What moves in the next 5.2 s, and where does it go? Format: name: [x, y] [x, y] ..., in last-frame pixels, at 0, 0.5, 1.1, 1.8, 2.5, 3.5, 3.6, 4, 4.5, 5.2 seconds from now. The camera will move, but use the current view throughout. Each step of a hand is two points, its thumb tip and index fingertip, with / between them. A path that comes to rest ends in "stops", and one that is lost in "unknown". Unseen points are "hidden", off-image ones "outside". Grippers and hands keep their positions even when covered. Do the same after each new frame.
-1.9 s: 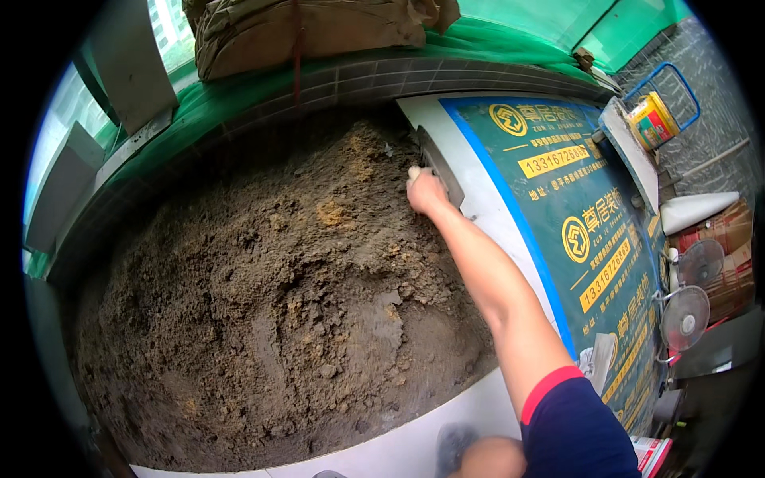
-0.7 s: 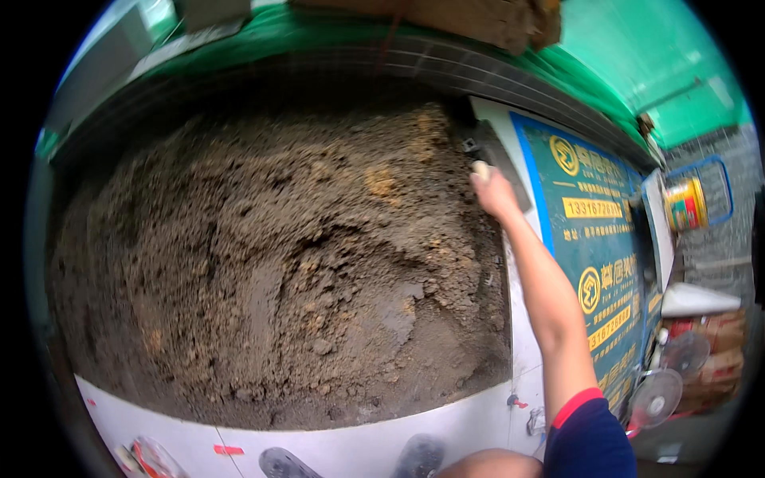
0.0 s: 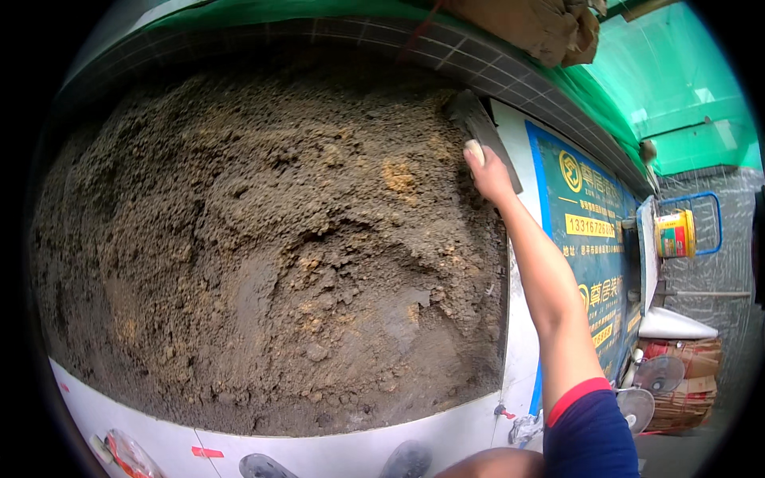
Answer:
notched metal trowel with wooden handle: [485, 143] [519, 148] [505, 148] [405, 188] [465, 326] [524, 308] [503, 288] [358, 291] [365, 202] [431, 228]
right hand: [465, 152]/[474, 152] [508, 133]/[507, 144] [523, 127]/[515, 139] [358, 205]/[369, 198] [422, 331]/[427, 327] [546, 301]/[529, 311] [529, 283]/[512, 292] [390, 284]/[365, 290] [379, 188]/[382, 206] [442, 222]/[436, 231]

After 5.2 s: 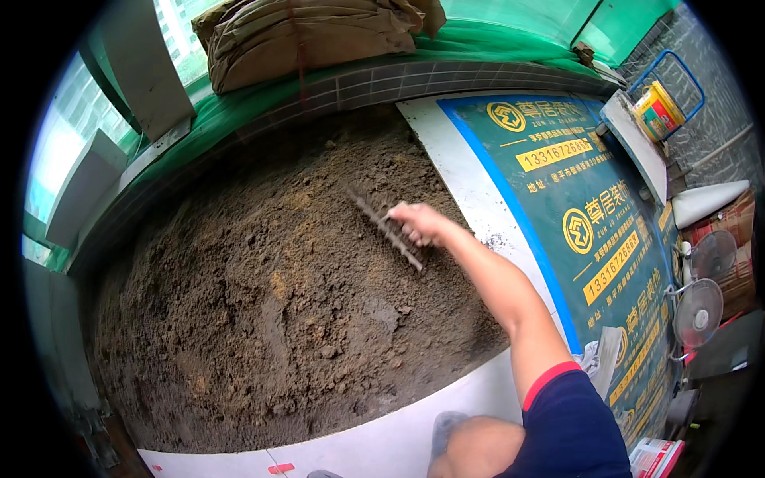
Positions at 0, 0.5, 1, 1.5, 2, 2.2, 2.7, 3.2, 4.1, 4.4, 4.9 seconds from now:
notched metal trowel with wooden handle: [385, 228] [369, 178] [429, 270] [525, 263] [440, 332] [432, 251] [470, 254] [481, 336] [413, 421] [446, 371] [402, 417]
right hand: [389, 220]/[392, 228] [377, 171]/[378, 186] [446, 268]/[441, 286] [541, 246]/[536, 265] [456, 314]/[473, 323] [435, 288]/[442, 280] [467, 290]/[472, 285] [458, 354]/[468, 349] [395, 429]/[402, 427] [450, 405]/[464, 396] [389, 412]/[418, 398]

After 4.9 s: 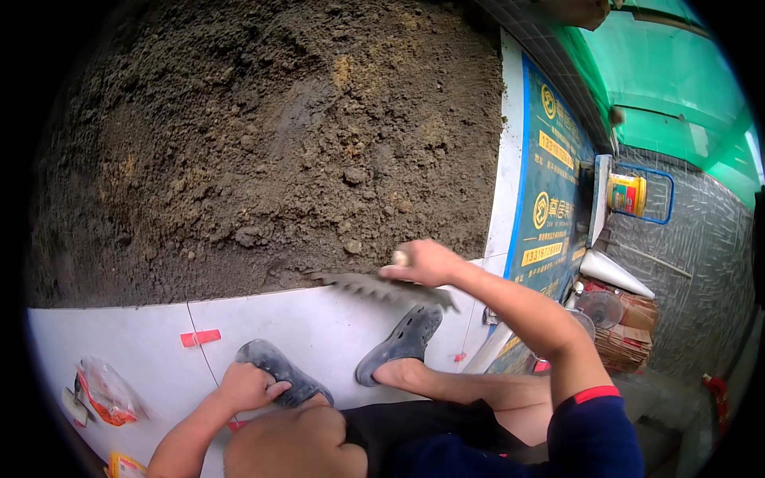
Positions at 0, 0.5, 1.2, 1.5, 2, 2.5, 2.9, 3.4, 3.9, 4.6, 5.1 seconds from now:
notched metal trowel with wooden handle: [388, 288] [471, 288] [472, 271] [486, 267] [427, 257] [477, 243] [441, 183] [479, 54] [461, 62] [489, 44] [451, 42]
left hand: [287, 387]/[265, 396] [288, 387]/[265, 395] [284, 387]/[262, 395] [282, 388]/[261, 394] [283, 387]/[261, 395] [289, 387]/[265, 395] [255, 371]/[246, 380] [122, 303]/[106, 310] [116, 318]/[99, 325] [121, 307]/[101, 315] [121, 316]/[102, 321]
right hand: [384, 277]/[409, 271] [467, 273]/[489, 273] [460, 257]/[478, 253] [481, 255]/[499, 249] [441, 243]/[461, 249] [479, 232]/[502, 233] [428, 163]/[450, 166] [480, 53]/[482, 60] [450, 79]/[453, 79] [483, 24]/[482, 30] [454, 22]/[451, 28]

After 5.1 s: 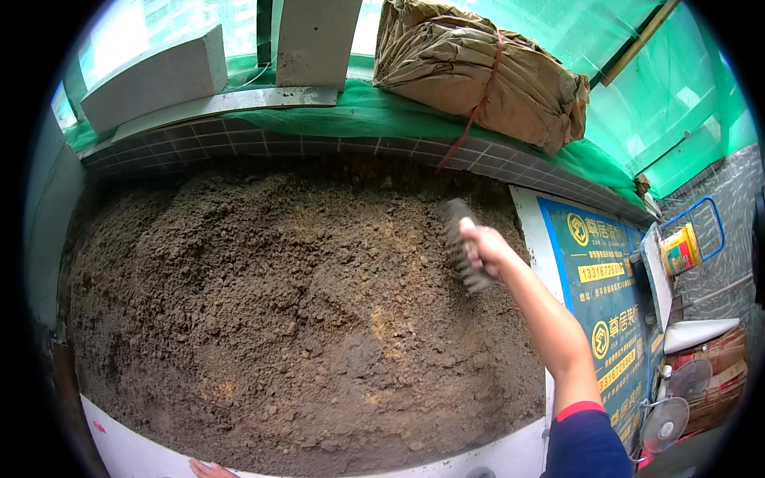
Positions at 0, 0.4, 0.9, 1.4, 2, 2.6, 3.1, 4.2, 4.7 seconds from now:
notched metal trowel with wooden handle: [467, 245] [407, 210] [405, 311] stops
red plastic strap: [459, 140] [459, 140] [459, 140] [459, 140] [500, 151] [556, 102] [545, 83] [530, 87] [520, 84]
left hand: [213, 462]/[194, 459] [211, 460]/[191, 457] [210, 458]/[190, 455] outside outside outside outside outside outside
right hand: [463, 227]/[463, 233] [409, 200]/[406, 203] [432, 263]/[432, 274] [440, 164]/[461, 157] [473, 154]/[484, 145] [515, 99]/[508, 101] [518, 92]/[517, 94] [524, 83]/[520, 87] [519, 93]/[510, 86]

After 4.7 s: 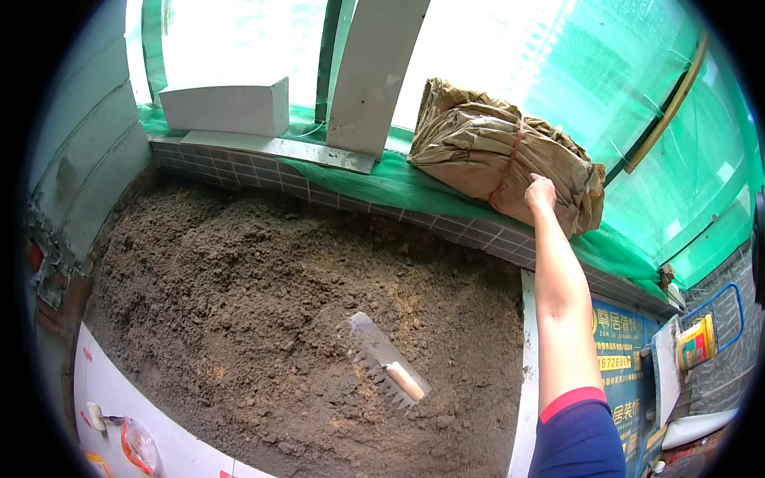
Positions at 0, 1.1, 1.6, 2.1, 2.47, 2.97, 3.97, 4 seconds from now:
notched metal trowel with wooden handle: [387, 360] [387, 356] [351, 452] [404, 307] [362, 345] [420, 294] [348, 434] [342, 440]
right hand: [534, 181]/[529, 173] [392, 369]/[396, 378] outside/[364, 465] [391, 334]/[403, 325] [353, 369]/[363, 363] [402, 315]/[412, 310] [350, 464]/[363, 453] [352, 467]/[364, 455]

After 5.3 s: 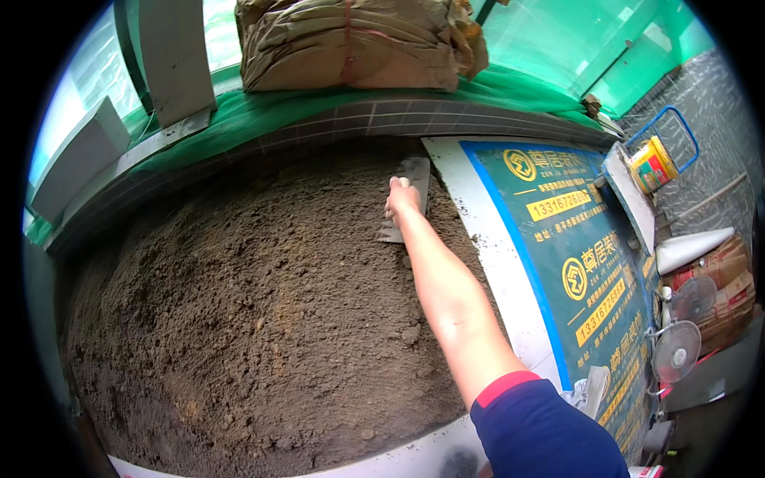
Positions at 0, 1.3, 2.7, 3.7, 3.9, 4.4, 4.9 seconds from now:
notched metal trowel with wooden handle: [406, 198] [409, 178] [446, 173] [451, 227] [414, 287] [357, 394] [423, 370]
right hand: [392, 177]/[389, 196] [422, 164]/[407, 178] [448, 157]/[454, 164] [453, 215]/[453, 232] [435, 262]/[435, 281] [371, 390]/[368, 397] [405, 395]/[414, 388]

